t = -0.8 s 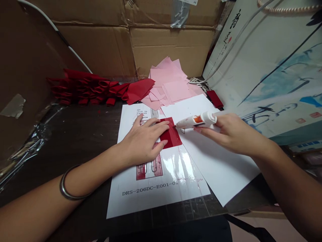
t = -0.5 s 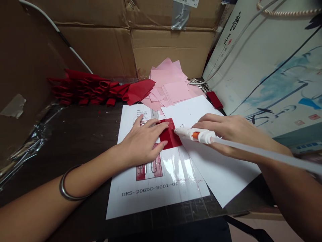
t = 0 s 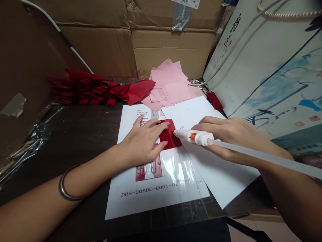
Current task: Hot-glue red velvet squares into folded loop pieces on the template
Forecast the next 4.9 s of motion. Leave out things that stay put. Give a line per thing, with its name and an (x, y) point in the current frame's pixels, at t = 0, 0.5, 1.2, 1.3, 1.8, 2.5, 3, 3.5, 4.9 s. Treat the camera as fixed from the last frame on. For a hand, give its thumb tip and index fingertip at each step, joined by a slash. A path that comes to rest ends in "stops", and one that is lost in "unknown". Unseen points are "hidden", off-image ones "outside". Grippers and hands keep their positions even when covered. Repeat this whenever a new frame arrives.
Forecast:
white hot glue gun: (194, 137) (196, 113) (198, 103) stops
left hand: (166, 142)/(170, 127) (166, 142)/(170, 127) (165, 142)/(169, 130) (165, 142)/(169, 130) (166, 142)/(169, 131) (166, 143)/(168, 132) (167, 144)/(163, 135) (167, 144)/(164, 135) (158, 137)/(159, 134)
right hand: (201, 139)/(194, 137) (193, 120)/(207, 128) unknown

